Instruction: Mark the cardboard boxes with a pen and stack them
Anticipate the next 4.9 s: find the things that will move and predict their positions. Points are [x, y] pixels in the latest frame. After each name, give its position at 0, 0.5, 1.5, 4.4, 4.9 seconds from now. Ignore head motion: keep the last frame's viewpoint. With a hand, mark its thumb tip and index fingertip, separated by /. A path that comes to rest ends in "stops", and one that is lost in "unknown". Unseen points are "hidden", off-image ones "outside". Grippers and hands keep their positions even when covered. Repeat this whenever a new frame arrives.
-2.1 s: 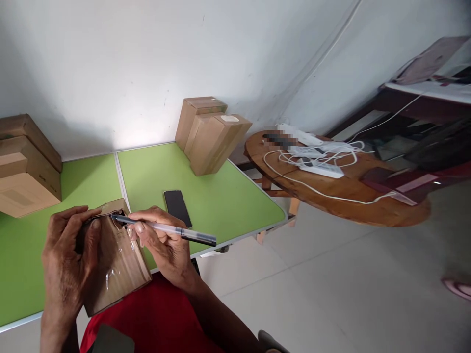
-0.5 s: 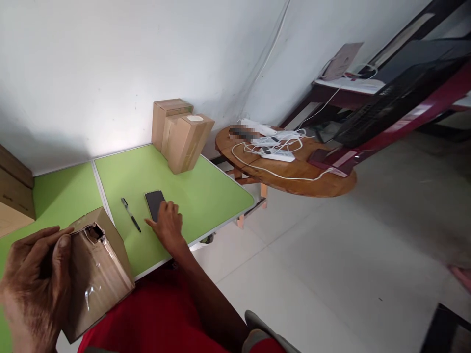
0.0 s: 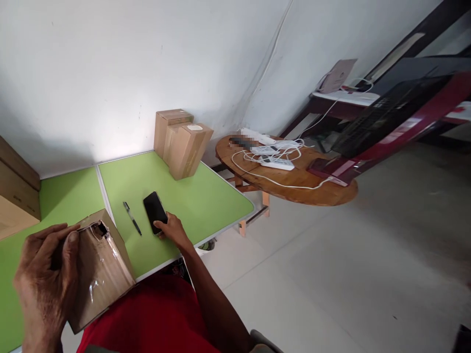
black smartphone: [156, 213] [145, 229] [137, 240] [161, 214] [161, 214]
right hand: [152, 223]/[157, 221] [157, 249]/[144, 242] [155, 241]/[137, 246] [90, 215]/[92, 202] [213, 123]/[209, 129]

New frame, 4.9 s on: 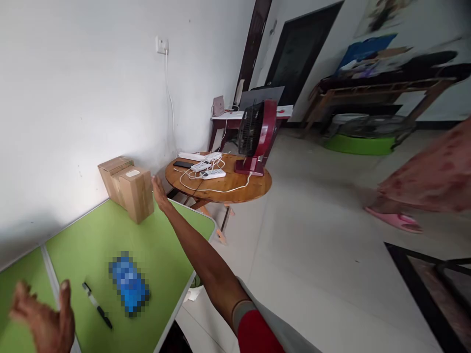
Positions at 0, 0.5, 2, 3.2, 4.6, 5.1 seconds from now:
cardboard box with round hole and white label: [137, 194] [122, 200] [31, 323] [39, 300] outside outside
right hand: [150, 172]/[151, 174] [133, 206]/[138, 196] [37, 341]/[55, 290] [34, 316]/[72, 261] outside/[4, 316] outside

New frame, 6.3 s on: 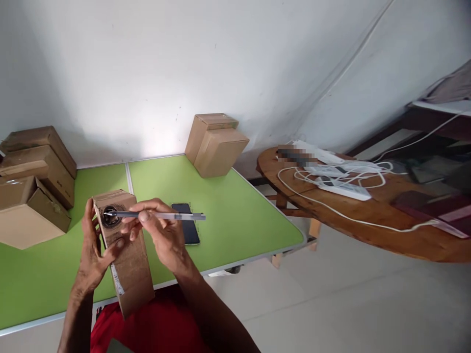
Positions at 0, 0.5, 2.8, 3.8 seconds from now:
black and clear pen: [158, 215] [145, 217] [168, 210] [168, 210]
black smartphone: [186, 225] [186, 225] [185, 213] [137, 231]
cardboard box with round hole and white label: [125, 252] [124, 253] [131, 222] [119, 218]
left hand: [123, 236]/[91, 199] [121, 239]/[89, 201] [135, 220]/[108, 187] [134, 245]/[108, 198]
right hand: [140, 210]/[131, 212] [127, 215]/[124, 221] [180, 228]/[190, 218] [136, 251]/[137, 225]

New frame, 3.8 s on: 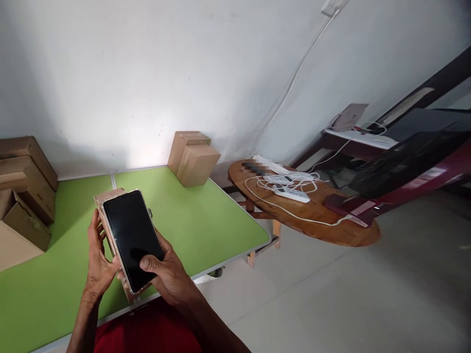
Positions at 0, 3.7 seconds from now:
black smartphone: [134, 240] [184, 229]
small cardboard box with torn corner: [198, 166] [225, 150]
left hand: [127, 257]/[97, 211] [196, 144]/[192, 156]
right hand: [134, 260]/[130, 236] [238, 155]/[223, 158]

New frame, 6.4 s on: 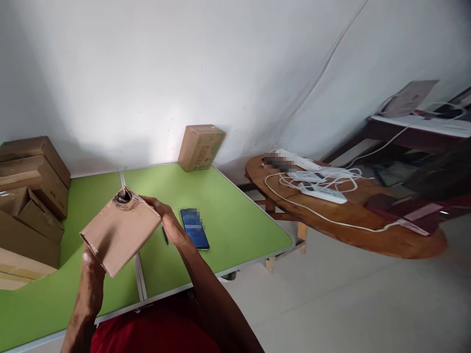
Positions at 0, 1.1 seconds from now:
small cardboard box with torn corner: [121, 231] [148, 255]
left hand: [87, 247]/[105, 227] [127, 235]/[120, 216]
right hand: [152, 198]/[136, 198] [139, 230]/[153, 208]

